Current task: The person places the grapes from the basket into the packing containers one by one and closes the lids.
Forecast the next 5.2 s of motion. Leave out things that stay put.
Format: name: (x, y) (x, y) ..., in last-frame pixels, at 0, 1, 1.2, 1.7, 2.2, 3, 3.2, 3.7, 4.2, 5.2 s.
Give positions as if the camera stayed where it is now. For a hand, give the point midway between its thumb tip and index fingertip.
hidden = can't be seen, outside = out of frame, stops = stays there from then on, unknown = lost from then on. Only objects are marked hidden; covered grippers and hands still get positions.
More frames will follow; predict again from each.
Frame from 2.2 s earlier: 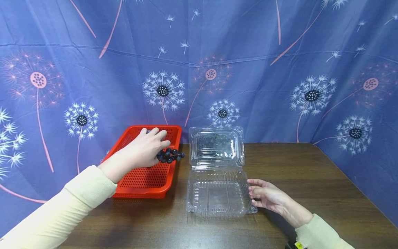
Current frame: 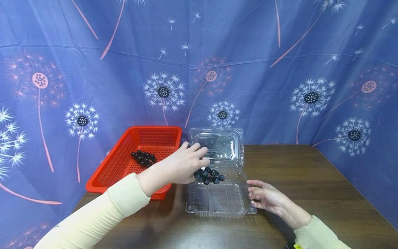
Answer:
large bunch of dusky blue grapes: (205, 174) (212, 188) (212, 191) (212, 196) (212, 200) stops
left hand: (203, 172) (210, 186) (211, 188) (212, 193) (213, 197) stops

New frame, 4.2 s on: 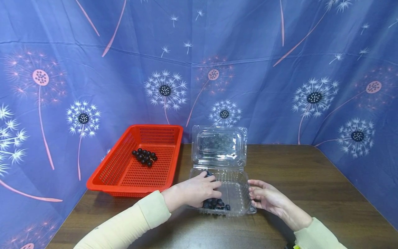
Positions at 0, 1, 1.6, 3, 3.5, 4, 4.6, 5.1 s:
large bunch of dusky blue grapes: (212, 201) (211, 200) (210, 198) (208, 191) stops
left hand: (214, 203) (214, 200) (212, 198) (204, 175) (194, 163) (186, 155) (177, 149) (170, 146)

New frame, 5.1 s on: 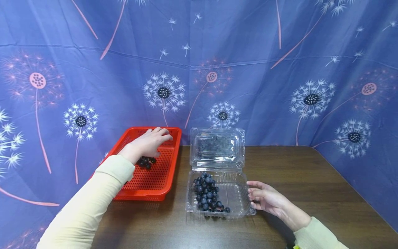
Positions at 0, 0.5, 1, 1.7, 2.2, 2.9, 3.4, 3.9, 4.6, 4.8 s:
small bunch of glossy black grapes: (146, 162) (146, 162) (146, 162) (146, 162) (146, 162) (154, 162) (155, 159) (155, 158) stops
left hand: (168, 148) (164, 149) (162, 151) (154, 157) (153, 160) (152, 164) (155, 163) (154, 164) (151, 160) (151, 160)

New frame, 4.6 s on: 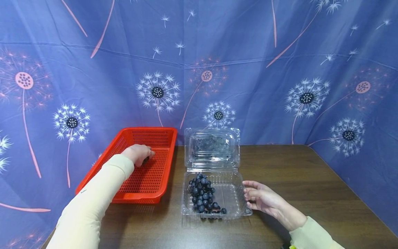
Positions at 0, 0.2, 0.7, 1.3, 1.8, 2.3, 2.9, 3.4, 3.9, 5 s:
small bunch of glossy black grapes: (146, 159) (146, 159) (146, 157) (148, 153) (148, 150) (149, 150) (151, 151) (150, 151) (152, 153) (163, 164)
left hand: (146, 162) (145, 161) (148, 158) (152, 154) (154, 150) (154, 149) (155, 149) (155, 148) (156, 150) (170, 159)

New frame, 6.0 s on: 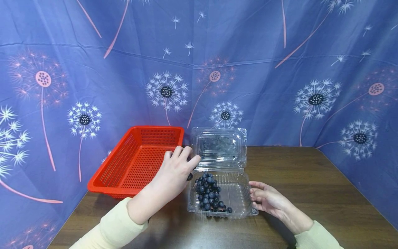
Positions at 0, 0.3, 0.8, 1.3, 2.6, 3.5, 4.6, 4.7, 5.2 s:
small bunch of glossy black grapes: (189, 176) (194, 179) (202, 172) hidden (220, 173) (225, 180) (232, 204) stops
left hand: (195, 170) (199, 171) (207, 176) (215, 178) (239, 191) (242, 195) (245, 201) stops

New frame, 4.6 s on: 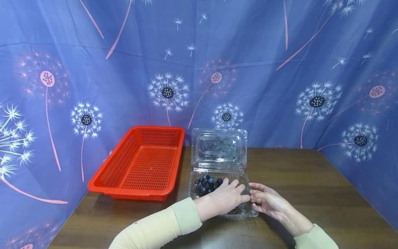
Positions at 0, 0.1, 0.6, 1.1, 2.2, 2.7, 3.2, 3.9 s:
left hand: (246, 203) (247, 204) (246, 205) (245, 204) (220, 198) (207, 206) (199, 213) (198, 216)

